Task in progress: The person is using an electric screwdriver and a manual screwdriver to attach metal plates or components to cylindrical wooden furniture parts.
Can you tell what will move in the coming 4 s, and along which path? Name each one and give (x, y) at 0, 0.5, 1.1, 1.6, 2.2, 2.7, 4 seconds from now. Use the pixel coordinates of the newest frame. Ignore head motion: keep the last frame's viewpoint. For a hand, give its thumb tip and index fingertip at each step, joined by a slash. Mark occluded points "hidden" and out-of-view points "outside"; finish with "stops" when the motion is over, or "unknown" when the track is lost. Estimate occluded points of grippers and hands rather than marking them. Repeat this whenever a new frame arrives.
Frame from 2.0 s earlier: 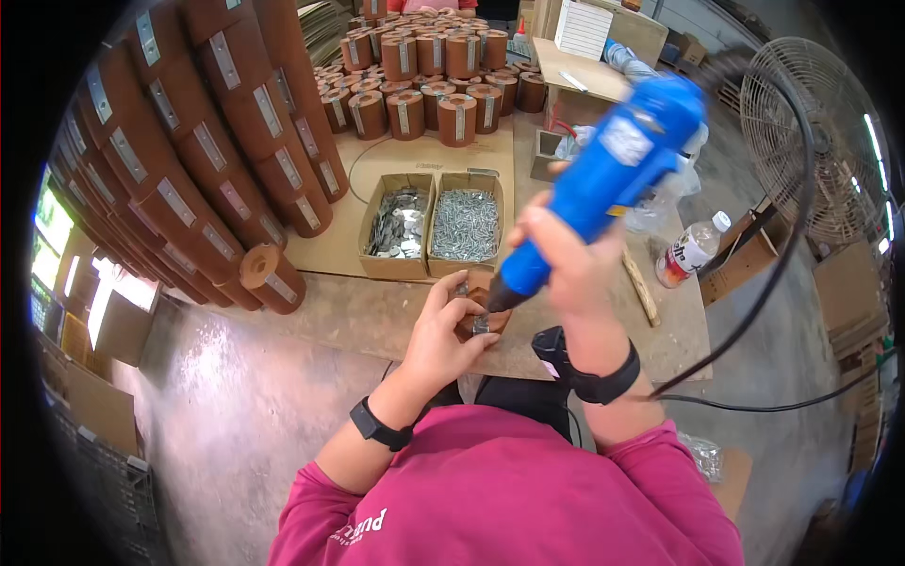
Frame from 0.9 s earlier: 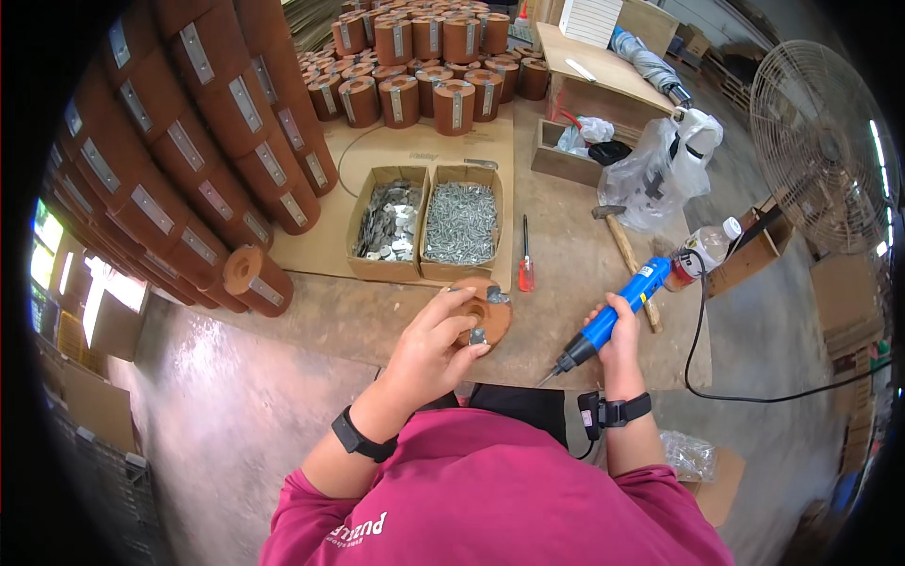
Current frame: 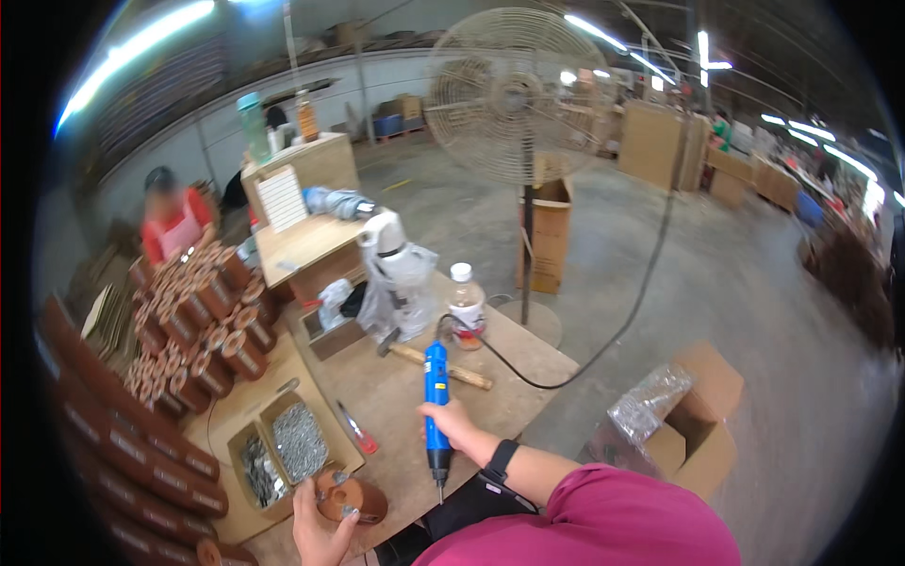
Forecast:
blue electric screwdriver: (437, 410) (438, 409) (418, 393) (379, 408) stops
left hand: (354, 514)/(308, 481) (349, 511)/(314, 492) (357, 515)/(314, 485) (368, 508)/(319, 487) (361, 504)/(319, 487) (326, 494)/(321, 488) (379, 509)/(333, 471)
right hand: (420, 407)/(425, 410) (419, 407)/(425, 409) (402, 403)/(412, 382) (333, 434)/(339, 422) (339, 471)/(358, 461) (338, 468)/(356, 461) (386, 447)/(374, 434)

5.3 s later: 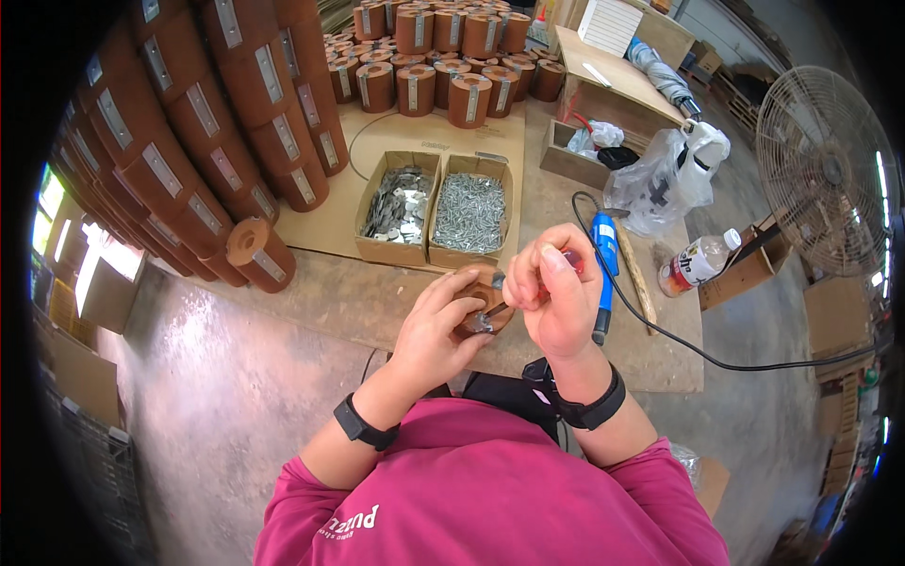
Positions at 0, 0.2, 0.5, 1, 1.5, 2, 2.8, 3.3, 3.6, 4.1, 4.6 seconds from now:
red-handled manual screwdriver: (537, 277) (534, 277) (521, 280) (522, 270) (500, 279) (504, 259) (511, 271) (497, 267) (508, 276) (500, 272) (498, 264)
brown wooden cylinder with metal plates: (481, 299) (481, 298) (480, 300) (481, 297) (470, 320) (483, 306) (474, 306) (481, 306) (479, 299) (483, 312) (481, 309)
left hand: (484, 340)/(482, 304) (484, 340)/(481, 304) (485, 340)/(483, 304) (484, 339)/(483, 304) (482, 344)/(479, 305) (475, 334)/(467, 315) (476, 339)/(467, 329) (479, 336)/(467, 330) (476, 336)/(470, 321) (478, 334)/(469, 333) (480, 342)/(477, 306)
right hand: (553, 247)/(540, 259) (536, 251)/(533, 256) (516, 251)/(513, 259) (519, 273)/(516, 283) (466, 270)/(477, 295) (492, 256)/(507, 279) (492, 243)/(492, 260) (493, 271)/(500, 286) (503, 237)/(499, 240) (504, 271)/(503, 280) (493, 250)/(494, 261)

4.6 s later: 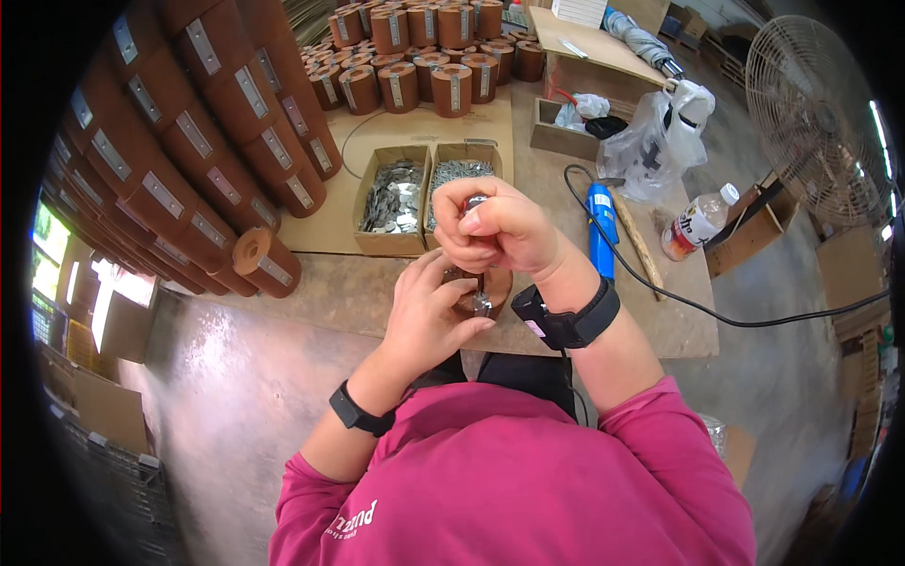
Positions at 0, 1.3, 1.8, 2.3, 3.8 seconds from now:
red-handled manual screwdriver: (479, 238) (511, 241) (616, 274) (540, 272) hidden
left hand: (482, 322)/(474, 286) (490, 314)/(482, 283) (480, 340)/(489, 299) (499, 316)/(485, 286) (490, 306)/(491, 278)
right hand: (472, 224)/(477, 236) (512, 223)/(508, 237) (669, 236)/(649, 247) (560, 228)/(557, 239) (547, 201)/(543, 212)

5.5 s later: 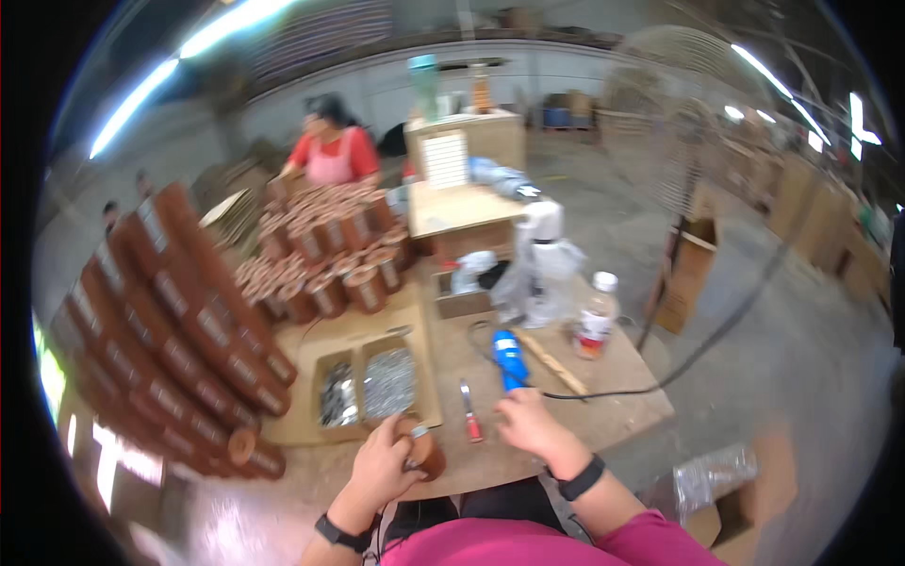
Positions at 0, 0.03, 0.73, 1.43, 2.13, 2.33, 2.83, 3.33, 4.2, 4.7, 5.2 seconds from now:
brown wooden cylinder with metal plates: (419, 450) (421, 449) (322, 295) (331, 249) hidden hidden hidden hidden hidden hidden hidden
left hand: (419, 481)/(407, 452) (421, 480)/(410, 451) (329, 308)/(314, 287) (337, 252)/(325, 229) (341, 399)/(315, 352) (312, 447)/(278, 417) (284, 491)/(255, 473) (315, 502)/(287, 486) (320, 506)/(317, 509) (242, 531)/(241, 526) unknown
right hand: (491, 429)/(490, 417) (502, 427)/(501, 411) (522, 441)/(520, 410) (529, 451)/(528, 425) (530, 431)/(530, 402) (538, 421)/(531, 389) (530, 402)/(525, 360) (534, 402)/(531, 359) (384, 439)/(402, 428) (261, 466)/(273, 457) (241, 444)/(251, 436)

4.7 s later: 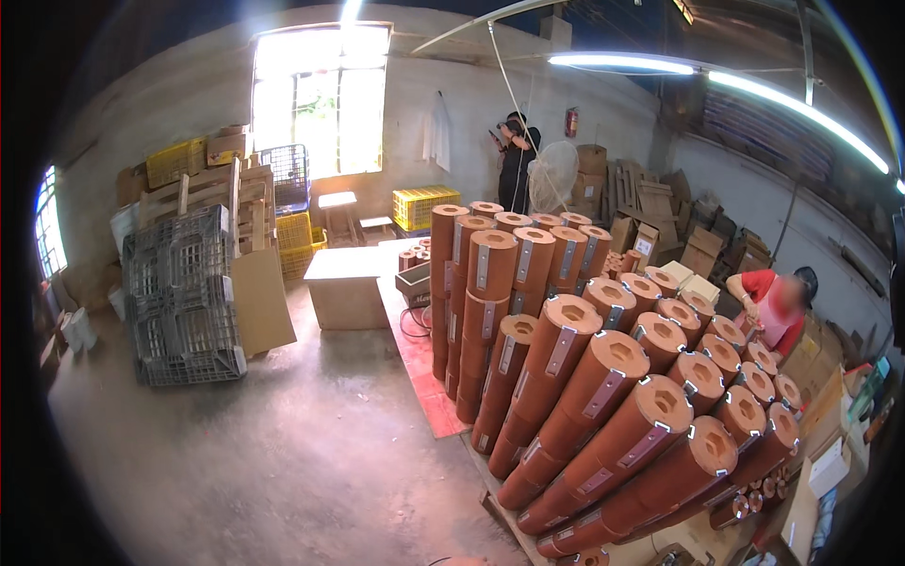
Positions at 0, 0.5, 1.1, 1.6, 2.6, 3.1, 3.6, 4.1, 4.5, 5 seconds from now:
right hand: outside (581, 544)/(588, 540) (491, 537)/(501, 535) (497, 549)/(508, 547) outside/(512, 562) outside/(516, 561) outside outside outside outside

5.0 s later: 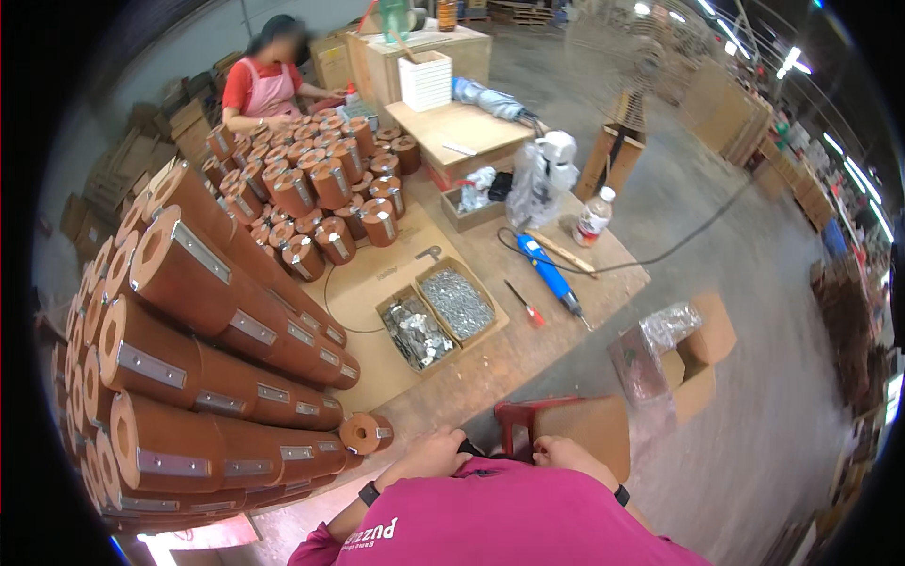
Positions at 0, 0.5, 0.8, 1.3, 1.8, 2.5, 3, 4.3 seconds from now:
left hand: (469, 461)/(457, 445) (466, 428)/(456, 416) (458, 398)/(459, 390) (493, 391)/(485, 389) (483, 397)/(470, 399) (492, 407)/(486, 408) (493, 416)/(480, 418) (397, 410)/(379, 411)

